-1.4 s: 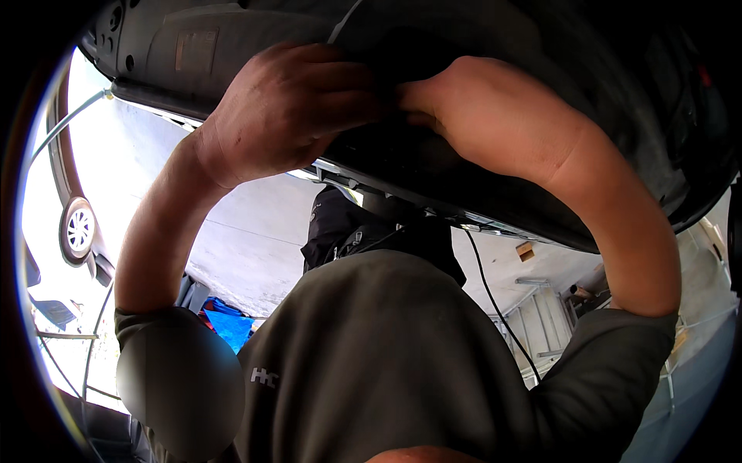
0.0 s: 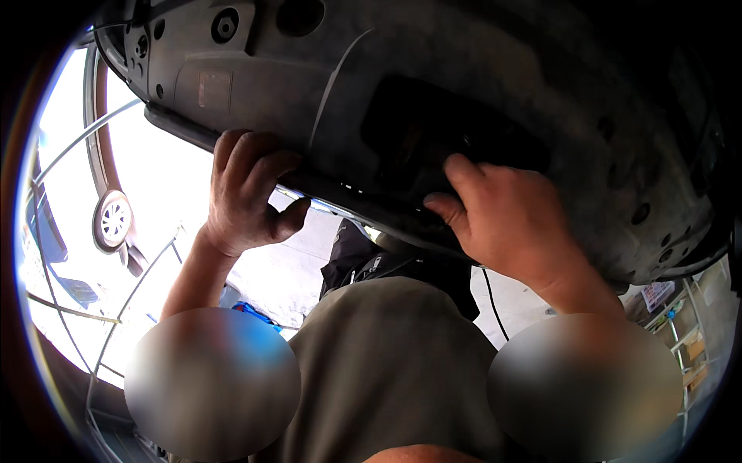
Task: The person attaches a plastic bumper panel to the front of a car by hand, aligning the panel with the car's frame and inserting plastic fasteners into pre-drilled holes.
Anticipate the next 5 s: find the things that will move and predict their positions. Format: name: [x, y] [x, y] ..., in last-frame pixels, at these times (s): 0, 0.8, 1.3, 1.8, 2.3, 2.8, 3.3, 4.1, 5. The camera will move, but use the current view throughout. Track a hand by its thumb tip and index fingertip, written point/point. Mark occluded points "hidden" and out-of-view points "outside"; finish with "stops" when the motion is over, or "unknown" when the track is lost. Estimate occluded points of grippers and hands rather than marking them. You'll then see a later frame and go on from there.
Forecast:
large black plastic cover panel: [429, 122] [415, 123] [424, 128] [458, 146] [467, 163] [487, 173] [492, 176] [479, 165] [470, 154]
left hand: [304, 195]/[293, 156] [343, 188]/[364, 113] [331, 197]/[363, 144] [393, 229]/[442, 185] [385, 225]/[435, 179] [430, 251]/[479, 206] [460, 198]/[462, 176] [401, 178]/[474, 170] [395, 178]/[456, 174]
right hand: [435, 202]/[462, 191] [433, 199]/[465, 197] [446, 208]/[469, 203] [461, 223]/[466, 201] [580, 234]/[568, 204] [562, 285]/[566, 262] [560, 245]/[580, 239] [452, 213]/[484, 185] [452, 224]/[469, 190]

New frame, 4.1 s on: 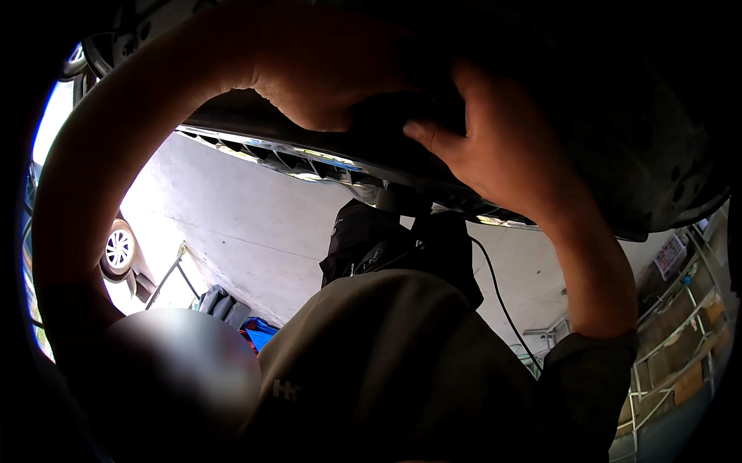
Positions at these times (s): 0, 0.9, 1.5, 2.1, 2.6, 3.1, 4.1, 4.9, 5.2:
large black plastic cover panel: [435, 75] [426, 70] [373, 57] [405, 67] [406, 57] [398, 57] [396, 53] [396, 52] [387, 55]
left hand: [357, 104]/[433, 84] [349, 104]/[411, 87] [326, 160]/[346, 75] [348, 122]/[365, 72] [331, 144]/[366, 70] [329, 139]/[367, 74] [331, 150]/[362, 79] [286, 148]/[294, 87] [289, 144]/[291, 94]
right hand: [416, 129]/[447, 96] [422, 147]/[434, 109] [402, 116]/[410, 80] [411, 119]/[444, 109] [399, 128]/[408, 125] [402, 123]/[415, 115] [414, 107]/[421, 102] [497, 118]/[484, 90] [374, 107]/[349, 101]

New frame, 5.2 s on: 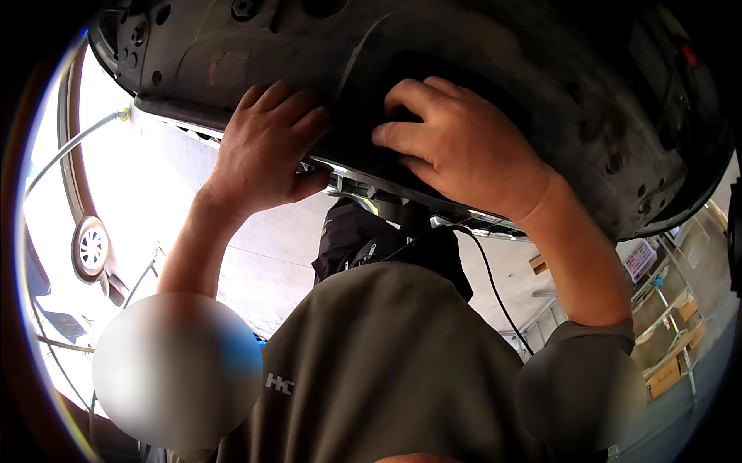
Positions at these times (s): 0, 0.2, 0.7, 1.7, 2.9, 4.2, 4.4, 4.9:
large black plastic cover panel: [423, 98] [417, 90] [423, 90] [432, 82] [436, 62] [329, 40] [327, 39] [239, 34]
left hand: [316, 165]/[327, 119] [317, 163]/[325, 116] [239, 137]/[226, 98] [249, 42]/outside [203, 66]/[205, 44] [160, 120]/[159, 84] [156, 121]/[154, 88] [148, 107]/[147, 74]
right hand: [411, 146]/[390, 138] [396, 147]/[388, 146] [563, 71]/[576, 49] [577, 120]/[618, 89] [530, 101]/[580, 73] [506, 92]/[551, 70] [506, 92]/[554, 68] outside

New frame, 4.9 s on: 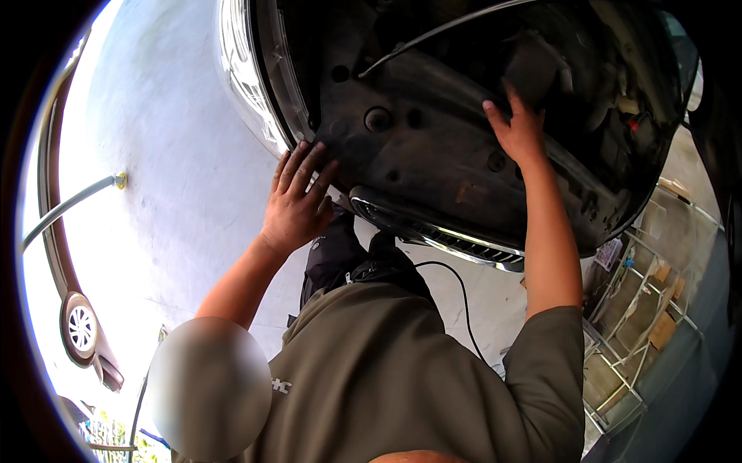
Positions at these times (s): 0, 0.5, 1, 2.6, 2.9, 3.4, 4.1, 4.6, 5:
large black plastic cover panel: [493, 185] [488, 182] [482, 172] [590, 244] [590, 225] [615, 223] [604, 217] [596, 221] [591, 222]
left hand: [321, 198]/[336, 164] [314, 200]/[328, 165] [316, 199]/[327, 167] [587, 259]/[598, 253] [611, 215]/[622, 203] [608, 217]/[620, 199] [603, 242]/[603, 226] [603, 247]/[605, 232] [587, 249]/[588, 240]
right hand: [485, 104]/[504, 82] [473, 101]/[492, 93] [474, 102]/[493, 96] [557, 311]/[557, 304] [565, 300]/[563, 297] [575, 245]/[571, 244] [581, 237]/[577, 237] stops

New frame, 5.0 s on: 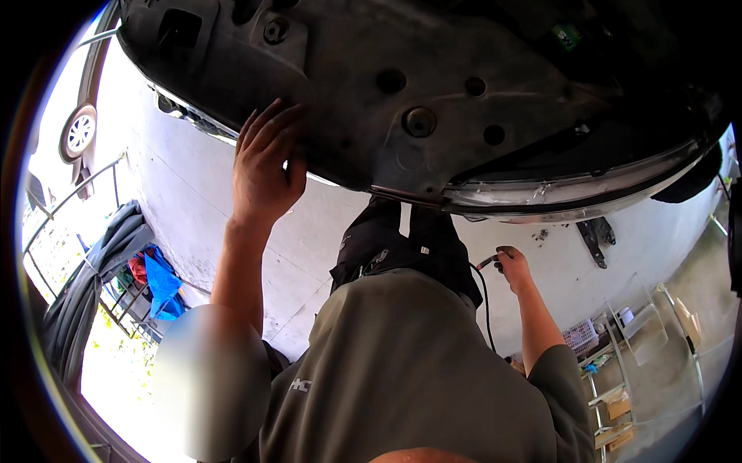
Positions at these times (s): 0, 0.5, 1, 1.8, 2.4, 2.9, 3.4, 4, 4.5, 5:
large black plastic cover panel: [313, 69] [337, 64] [317, 74] [318, 61] [313, 65] [316, 64] [318, 51] [303, 49] stops
left hand: [297, 144]/[308, 122] [309, 148]/[315, 127] [368, 235]/[384, 210] [357, 200]/[353, 154] [349, 195]/[353, 155] [354, 195]/[356, 156] [354, 193]/[361, 159] [432, 165]/[449, 118] [511, 130]/[535, 77] [507, 129]/[529, 77]
right hand: [500, 253]/[495, 251] [479, 257]/[476, 253] [472, 283]/[470, 282] [483, 253]/[480, 251] [485, 249]/[480, 247] [489, 247]/[486, 243] [486, 250]/[482, 248] [476, 261]/[473, 257] [480, 257]/[476, 255] [486, 235]/[482, 235]

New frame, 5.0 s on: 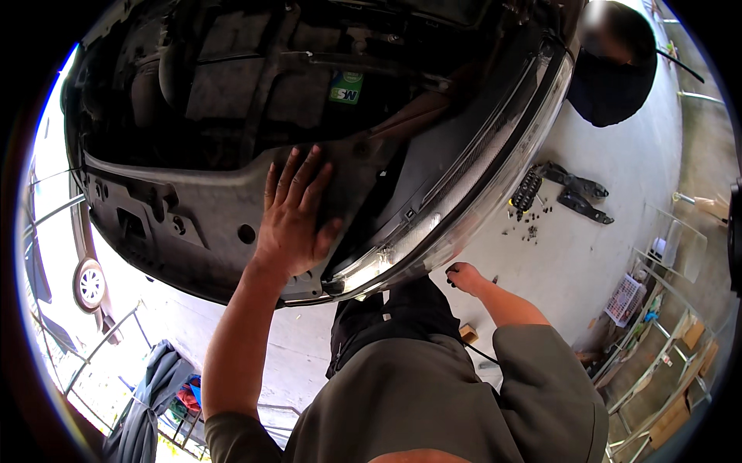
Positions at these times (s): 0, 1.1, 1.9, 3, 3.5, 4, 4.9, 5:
large black plastic cover panel: [199, 231] [200, 228] [200, 229] [202, 257] [202, 257] [202, 257] hidden hidden
left hand: [337, 217]/[327, 163] [339, 220]/[326, 167] [339, 220]/[326, 168] [309, 292]/[297, 263] [320, 376]/[317, 373] [339, 333]/[340, 328] [545, 271]/[541, 266] [546, 259]/[542, 254]
right hand: [448, 275]/[447, 276] [436, 272]/[436, 274] [437, 270]/[434, 265] [450, 285]/[448, 284] [453, 344]/[453, 341] [468, 365]/[467, 363] [571, 326]/[567, 324] [581, 315]/[577, 314]

